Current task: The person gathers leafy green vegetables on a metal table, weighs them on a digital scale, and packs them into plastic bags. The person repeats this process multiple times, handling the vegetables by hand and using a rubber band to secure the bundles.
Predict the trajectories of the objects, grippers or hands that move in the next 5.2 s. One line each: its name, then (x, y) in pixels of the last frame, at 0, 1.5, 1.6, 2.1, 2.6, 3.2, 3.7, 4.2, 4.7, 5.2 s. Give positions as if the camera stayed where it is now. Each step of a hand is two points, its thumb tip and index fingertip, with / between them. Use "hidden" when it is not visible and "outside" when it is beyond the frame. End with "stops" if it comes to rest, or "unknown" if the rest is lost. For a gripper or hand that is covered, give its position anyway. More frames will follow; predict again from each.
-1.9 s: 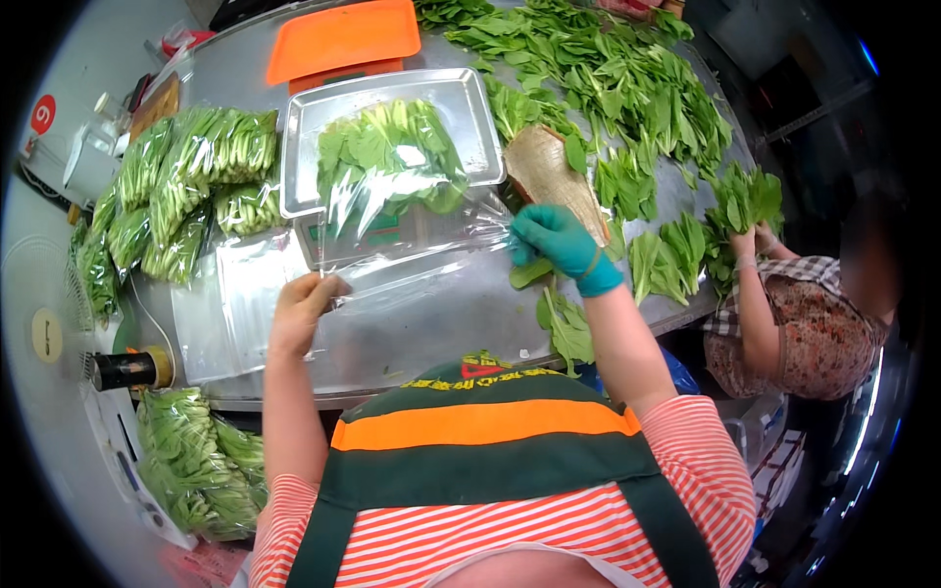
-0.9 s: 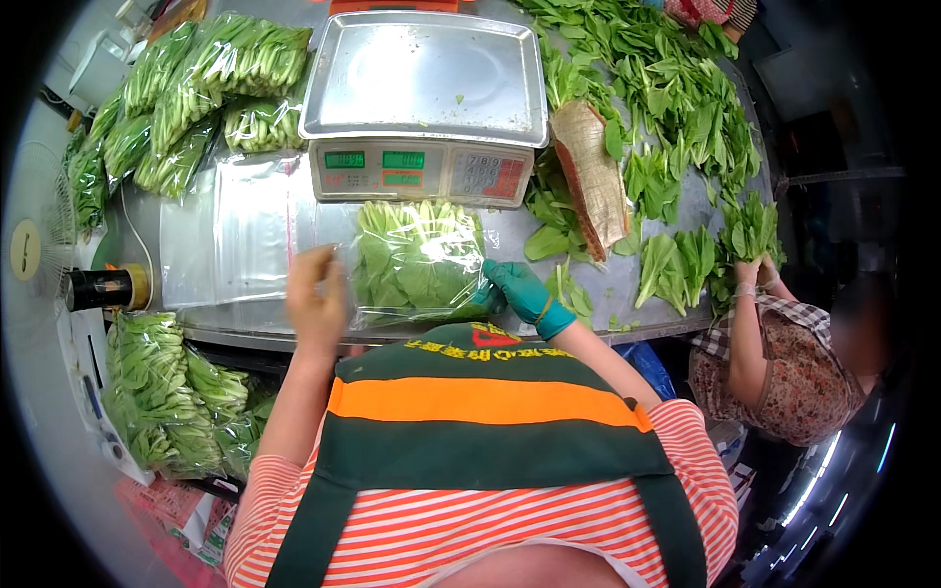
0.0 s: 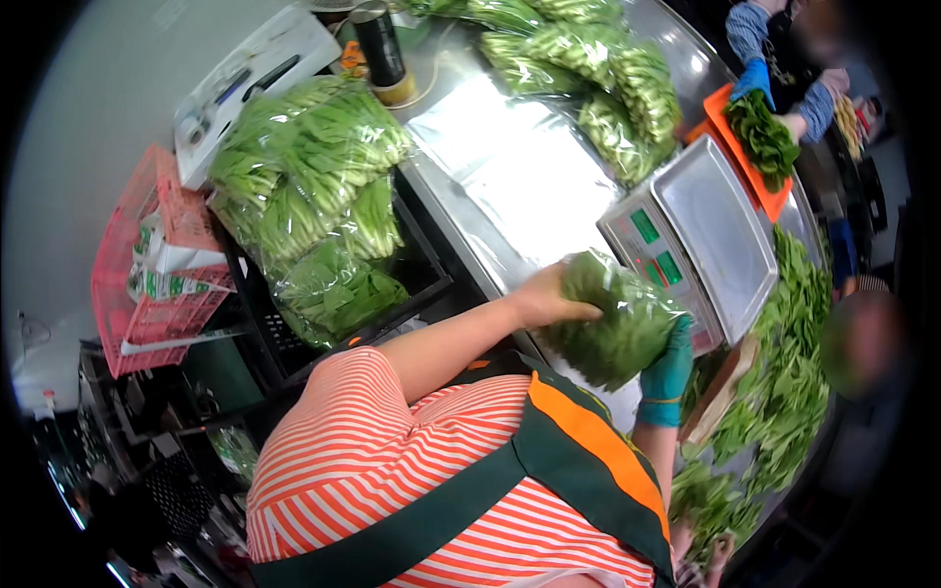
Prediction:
tan woven sack sheet: (718, 392) hidden hidden (648, 304) stops
bunch of leafy greens: (693, 489) (693, 489) (693, 489) (693, 489) (693, 489) (697, 488) (696, 482) (689, 461) (681, 347) (637, 340)
single bok choy stalk: hidden hidden hidden (684, 353) (662, 350) (654, 336) (662, 334) (657, 332) hidden hidden
right hand: (685, 319)/(664, 305) (657, 485)/(649, 498) (656, 478)/(651, 490) (659, 454)/(665, 457) (600, 543)/(601, 547) (668, 481)/(701, 508) (678, 484)/(701, 513) (674, 476)/(685, 484) (658, 379)/(710, 365) (636, 354)/(665, 329)

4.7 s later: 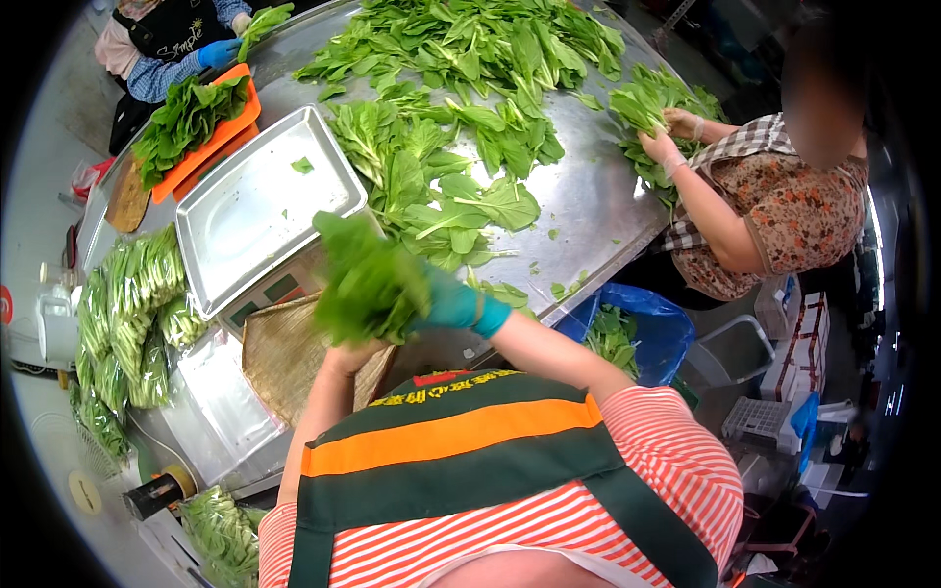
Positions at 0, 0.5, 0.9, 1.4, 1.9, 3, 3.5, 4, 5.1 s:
bunch of leafy greens: (368, 282) (366, 325) (245, 180) (263, 196) (274, 187) (256, 198) stops
small pile of loose green leaves: (468, 215) (468, 215) (468, 215) (468, 215) (468, 215) (460, 240) (493, 280) stops
small cluster of bok choy stalks: (507, 135) (507, 135) (507, 135) (507, 135) (507, 135) (507, 135) (507, 135) (494, 178) (514, 176)
left hand: (403, 339)/(382, 283) (358, 332)/(351, 306) (241, 182)/(251, 206) (301, 236)/(231, 226) (230, 281)/(202, 274) (404, 300)/(399, 250) (458, 321)/(462, 278) (459, 326)/(461, 283) (436, 306)/(438, 294)
right hand: (396, 322)/(383, 252) (372, 340)/(348, 301) (244, 216)/(264, 205) (298, 184)/(332, 146) (303, 181)/(337, 127) (459, 252)/(463, 205) (467, 177)/(467, 155) (504, 215)/(484, 195) (456, 215)/(457, 205)

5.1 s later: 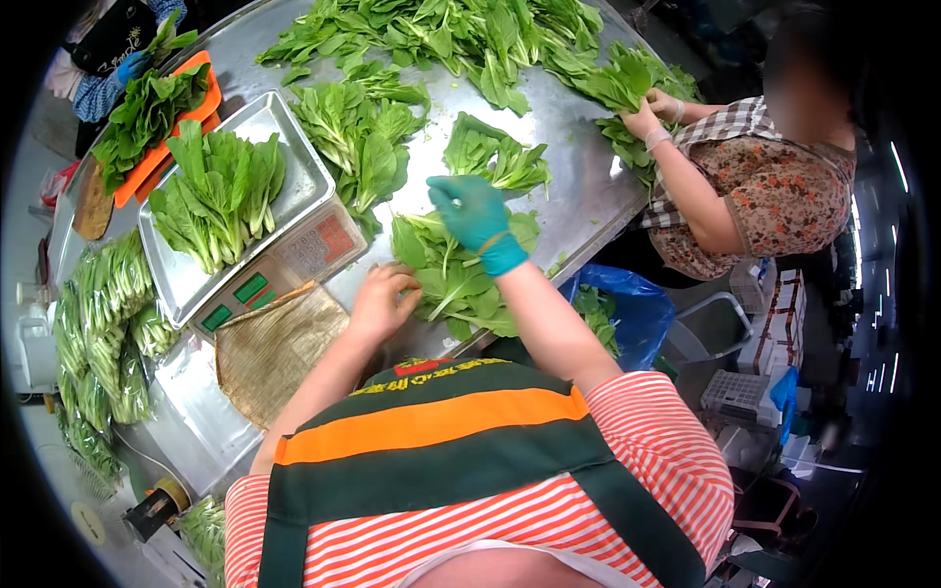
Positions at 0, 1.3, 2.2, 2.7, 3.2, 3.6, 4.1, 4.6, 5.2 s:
small cluster of bok choy stalks: (496, 154) (496, 154) (518, 155) hidden hidden hidden hidden hidden hidden
fan-shaped bunch of leafy greens: hidden (358, 215) (340, 231) (407, 252) (355, 207) (354, 211) (358, 235) (434, 303) (426, 308)
left hand: (413, 296)/(415, 282) (398, 240)/(402, 223) (390, 246)/(393, 237) (390, 263)/(393, 240) (407, 232)/(391, 210) (408, 239)/(397, 216) (403, 265)/(402, 243) (399, 299)/(402, 278) (398, 307)/(403, 285)
right hand: (431, 199)/(432, 188) (418, 256)/(404, 269) (486, 202)/(469, 212) (496, 192)/(513, 201) (439, 230)/(427, 236) (417, 243)/(408, 250) (436, 248)/(437, 247) (458, 136)/(479, 110) (529, 58)/(544, 42)

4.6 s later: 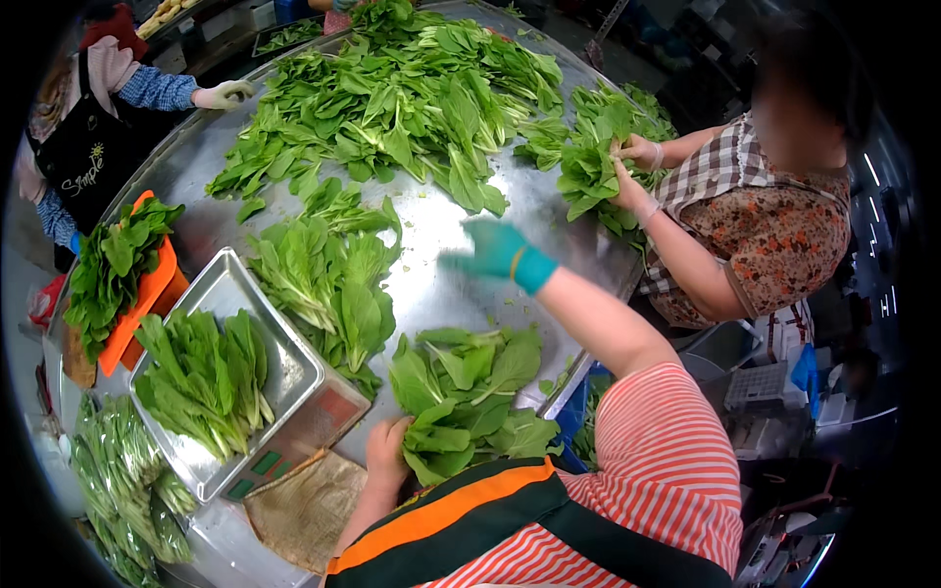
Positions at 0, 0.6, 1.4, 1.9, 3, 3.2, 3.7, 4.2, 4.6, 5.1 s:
fan-shaped bunch of leafy greens: (448, 438) (442, 444) (340, 394) (341, 414) (297, 389) (334, 375) (341, 374) (334, 365) (340, 364) (345, 395)
loose handful of bok choy: hidden (485, 105) (487, 272) (491, 292) stops
left hand: (413, 439)/(412, 421) (414, 446)/(414, 427) (389, 413)/(382, 401) (390, 425)/(397, 428) (368, 398)/(362, 379) (393, 413)/(383, 386) (404, 416)/(403, 402) (401, 388)/(399, 363) (398, 391)/(379, 366) (414, 418)/(409, 401)
right hand: (441, 263)/(457, 220) (499, 139)/(512, 116) (507, 312)/(511, 303) (509, 278)/(515, 266) (441, 394)/(419, 407) (433, 403)/(426, 422) (481, 287)/(485, 280) (423, 370)/(406, 385) (409, 403)/(410, 396) (499, 265)/(509, 258)

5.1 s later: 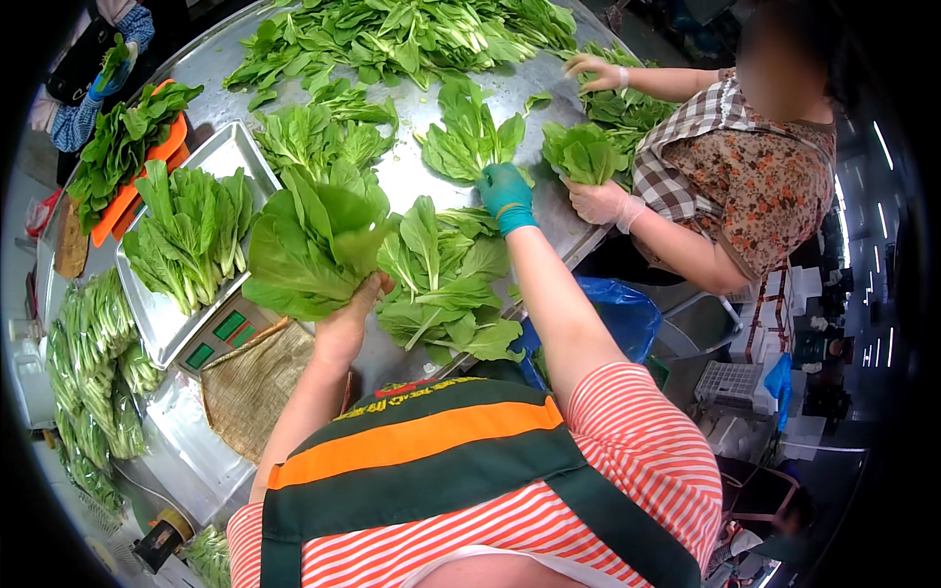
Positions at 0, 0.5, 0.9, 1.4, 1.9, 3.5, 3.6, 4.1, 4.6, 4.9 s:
fan-shaped bunch of leafy greens: (315, 250) (304, 228) (303, 232) (280, 242) (269, 250) (294, 248) (293, 252) (307, 241) (309, 238) (292, 242)
left hand: (375, 282)/(373, 264) (363, 247)/(362, 236) (359, 250)/(348, 233) (340, 258)/(348, 242) (329, 286)/(329, 267) (345, 277)/(342, 254) (343, 274)/(346, 258) (368, 286)/(361, 256) (359, 280)/(347, 261) (345, 277)/(347, 261)
right hand: (480, 172)/(490, 168) (409, 239)/(403, 237) (421, 217)/(409, 213) (414, 233)/(400, 236) (425, 258)/(436, 262) (469, 176)/(474, 164) (469, 188)/(470, 185) (424, 221)/(419, 226) (475, 169)/(490, 168) (471, 167)/(458, 170)

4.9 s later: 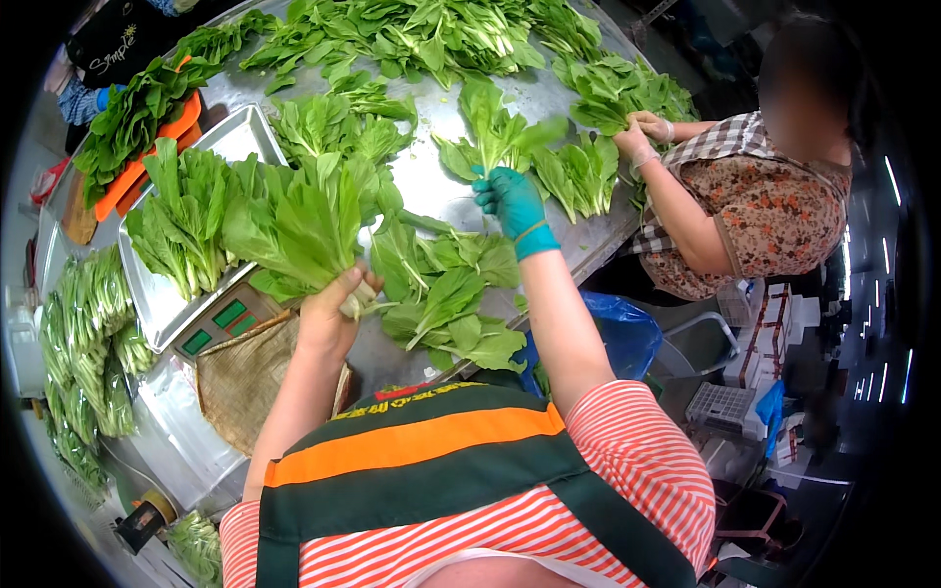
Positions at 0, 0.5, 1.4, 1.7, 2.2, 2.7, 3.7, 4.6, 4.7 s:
fan-shaped bunch of leafy greens: (303, 231) (344, 263) (303, 234) (330, 216) (320, 218) (333, 218) (290, 231) (312, 229) (305, 233)
left hand: (355, 272)/(357, 256) (372, 299)/(371, 274) (351, 278)/(345, 253) (375, 262)/(370, 237) (367, 252)/(365, 231) (374, 268)/(364, 240) (348, 273)/(341, 248) (368, 265)/(349, 237) (356, 269)/(341, 248)
right hand: (490, 171)/(477, 173) (482, 190)/(482, 199) (494, 168)/(486, 173) (413, 250)/(407, 251) (405, 256)/(400, 256) (395, 274)/(387, 275) (459, 118)/(457, 111) (371, 275)/(369, 263) (408, 219)/(403, 218)

